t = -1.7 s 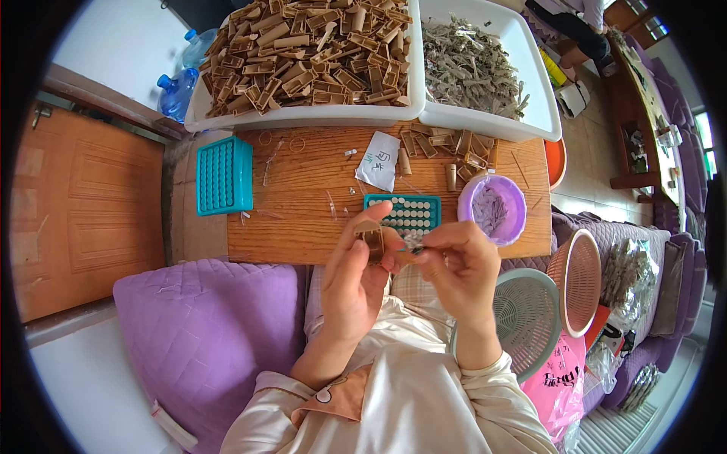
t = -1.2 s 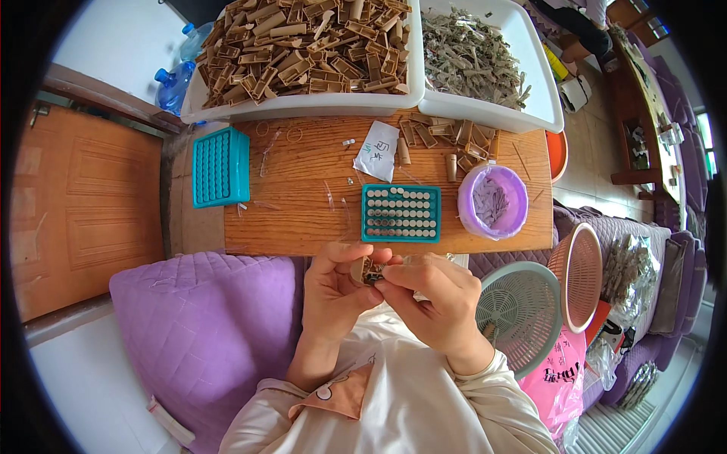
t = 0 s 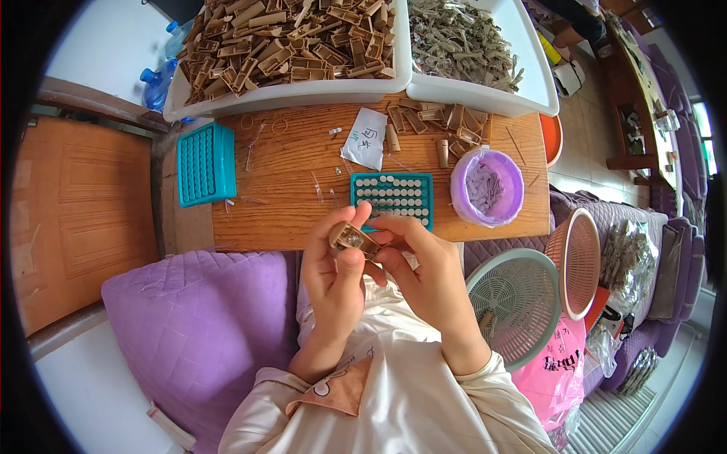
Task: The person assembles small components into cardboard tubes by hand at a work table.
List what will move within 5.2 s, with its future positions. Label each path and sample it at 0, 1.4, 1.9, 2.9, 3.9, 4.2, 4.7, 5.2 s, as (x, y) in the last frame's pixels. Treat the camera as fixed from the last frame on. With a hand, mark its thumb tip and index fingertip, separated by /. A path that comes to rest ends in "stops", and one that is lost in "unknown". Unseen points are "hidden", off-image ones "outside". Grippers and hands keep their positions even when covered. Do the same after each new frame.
brown half-tube battery housing: (354, 241) (342, 230) (338, 229) (327, 233) (350, 244) (367, 249) (360, 254) (376, 263)
bundled silver wire light string: (373, 257) (383, 265) (382, 249) (346, 225) hidden hidden hidden hidden
teal tray of button batteries: (392, 201) (392, 201) (392, 201) (392, 201) (373, 202) stops
left hand: (350, 251)/(344, 209) (315, 233)/(333, 198) (313, 232)/(326, 197) (321, 231)/(323, 208) (349, 243)/(353, 218) (368, 252)/(371, 226) (360, 248)/(369, 234) (377, 261)/(384, 241)
right hand: (386, 250)/(383, 220) (385, 263)/(365, 226) (397, 236)/(390, 229) (420, 203)/(419, 187) (416, 211)/(413, 195) (389, 239)/(391, 226) (415, 229)/(416, 211) (401, 246)/(404, 240)

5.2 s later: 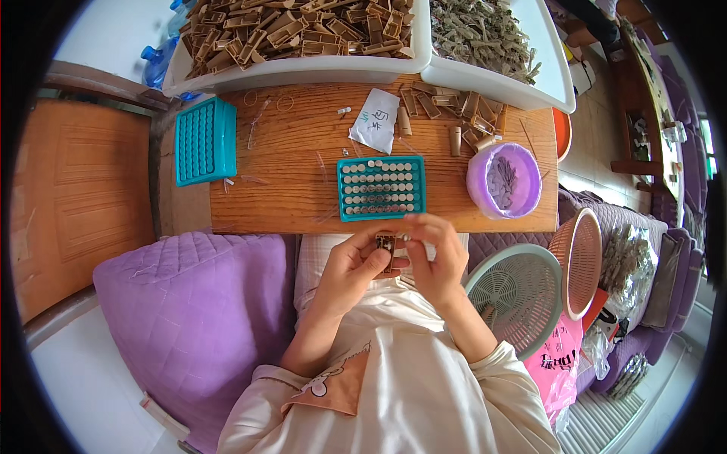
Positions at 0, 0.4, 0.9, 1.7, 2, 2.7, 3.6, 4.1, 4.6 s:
brown half-tube battery housing: (385, 251) (395, 252) (387, 258) (393, 248) (402, 248) (391, 256) (376, 229) (387, 232) (392, 235)
brown half-tube cover: hidden hidden hidden hidden hidden hidden (415, 185) (415, 232) (406, 239)
left hand: (387, 249)/(395, 228) (396, 256)/(402, 234) (387, 267)/(400, 253) (395, 251)/(405, 228) (404, 255)/(409, 231) (390, 261)/(401, 247) (368, 224)/(374, 197) (380, 240)/(381, 206) (396, 252)/(391, 211)
right hand: (412, 235)/(416, 229) (404, 251)/(408, 250) (408, 213)/(410, 191) (417, 230)/(424, 228) (412, 242)/(420, 241) (407, 226)/(402, 193) (418, 198)/(423, 183) (412, 249)/(413, 227) (399, 258)/(407, 233)

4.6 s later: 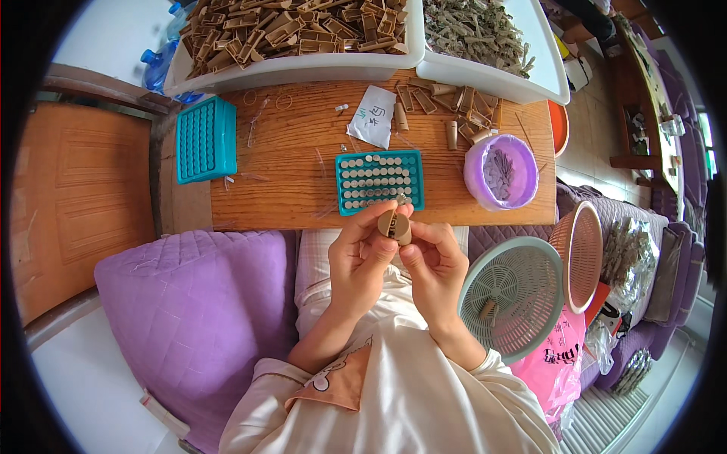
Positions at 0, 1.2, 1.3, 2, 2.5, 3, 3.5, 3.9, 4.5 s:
brown half-tube battery housing: (387, 225) (362, 223) (365, 223) (397, 221) (398, 240) (402, 244) (402, 243) (437, 254) (519, 306)
bundled silver wire light string: (402, 200) (404, 224) (403, 224) (425, 242) (408, 273) (402, 277) hidden hidden hidden
brown half-tube cover: (401, 228) (368, 222) (371, 223) (401, 221) (402, 240) (406, 244) (405, 243) (439, 254) (519, 306)
small clear plastic tab: hidden hidden hidden (516, 159) (414, 220) hidden hidden hidden hidden
left hand: (391, 241)/(386, 201) (335, 219)/(372, 201) (333, 219)/(374, 203) (368, 215)/(396, 193) (377, 223)/(407, 207) (391, 230)/(413, 215) (407, 232)/(416, 221) (446, 242)/(451, 227) (361, 21)/(384, 12)
right hand: (396, 249)/(403, 223) (482, 185)/(480, 172) (497, 172)/(496, 161) (517, 166)/(514, 157) (431, 218)/(425, 206) (428, 246)/(427, 226) (427, 238)/(424, 233) (461, 250)/(447, 231) (533, 285)/(522, 266)

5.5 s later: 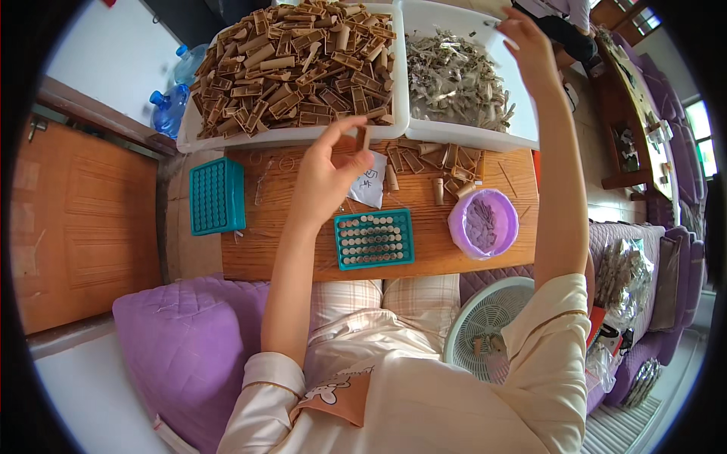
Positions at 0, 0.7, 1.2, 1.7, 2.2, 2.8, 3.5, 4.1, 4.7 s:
brown half-tube battery housing: (362, 138) (364, 204) (371, 261) (373, 305) (376, 297) (372, 293) (376, 281) (361, 273) (361, 280)
bundled silver wire light string: hidden (528, 66) (436, 248) (448, 254) (430, 263) (434, 278) (396, 262) (368, 250) hidden
left hand: (371, 152)/(355, 117) (381, 215)/(368, 187) (389, 273)/(376, 245) (369, 305)/(373, 296) (374, 300)/(384, 284) (376, 308)/(370, 274) (371, 286)/(373, 257) (350, 274)/(353, 248) (356, 276)/(360, 255)
right hand: (507, 25)/(498, 16) (538, 74)/(528, 56) (410, 259)/(405, 236) (390, 324)/(389, 309) (400, 310)/(402, 300) (390, 302)/(396, 301) (396, 297)/(390, 279) (418, 235)/(414, 221) (400, 233)/(399, 220)

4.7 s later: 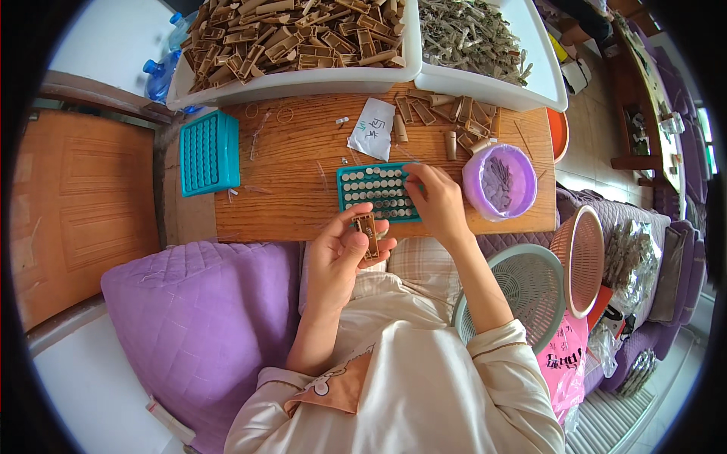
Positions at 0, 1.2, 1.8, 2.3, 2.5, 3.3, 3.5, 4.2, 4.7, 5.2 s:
brown half-tube battery housing: (366, 236) (379, 234) (384, 243) (369, 244) (365, 242) (382, 241) (396, 258) (342, 230) (344, 224) (346, 232)
bundled silver wire light string: hidden hidden hidden hidden hidden hidden hidden (367, 217) (363, 210) (358, 199)
brown half-tube cover: (423, 111) (423, 111) (423, 111) (423, 111) (423, 111) (423, 111) (423, 111) (428, 106) (361, 200) (363, 235)
left hand: (361, 231)/(366, 208) (383, 238)/(382, 213) (385, 246)/(387, 219) (369, 238)/(378, 222) (363, 236)/(373, 222) (385, 246)/(390, 225) (399, 267)/(404, 249) (332, 225)/(336, 204) (328, 230)/(326, 200) (347, 249)/(338, 206)
right hand: (409, 187)/(408, 172) (395, 230)/(400, 222) (396, 245)/(401, 241) (415, 218)/(412, 206) (416, 203)/(414, 189) (396, 240)/(397, 236) (408, 262)/(403, 243) (428, 115)/(432, 111) (372, 219)/(380, 198) (373, 251)/(378, 228)

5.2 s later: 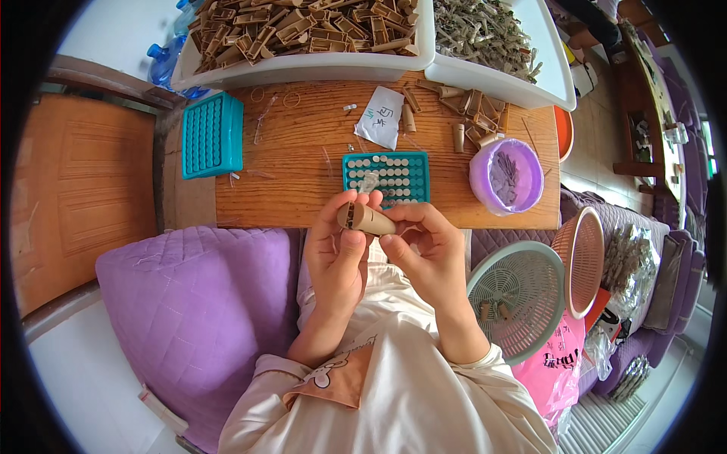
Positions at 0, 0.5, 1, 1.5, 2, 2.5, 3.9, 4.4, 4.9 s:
brown half-tube battery housing: (353, 218) (364, 241) (371, 234) (345, 219) (339, 212) (375, 214) (407, 237) (404, 232) (406, 223)
bundled silver wire light string: (368, 184) (359, 183) (393, 197) (393, 206) (380, 202) (417, 240) (428, 248) (428, 241) (372, 151)
brown half-tube cover: (373, 220) (370, 246) (371, 241) (354, 218) (350, 210) (387, 214) (416, 240) (415, 234) (427, 225)
small clear plastic tab: hidden hidden hidden hidden hidden (513, 167) (413, 218) (416, 215) hidden
left hand: (355, 234)/(347, 191) (369, 265)/(374, 216) (356, 261)/(392, 228) (313, 209)/(350, 199) (317, 203)/(347, 183) (353, 205)/(385, 191) (401, 219)/(417, 222) (393, 212)/(411, 210) (414, 246)/(405, 230)
right hand: (381, 239)/(387, 216) (371, 249)/(381, 226) (364, 261)/(381, 250) (421, 239)/(423, 226) (498, 169)/(495, 164) (519, 170)/(517, 167) (426, 223)/(428, 222) (425, 209)/(420, 203) (485, 196)/(452, 204)

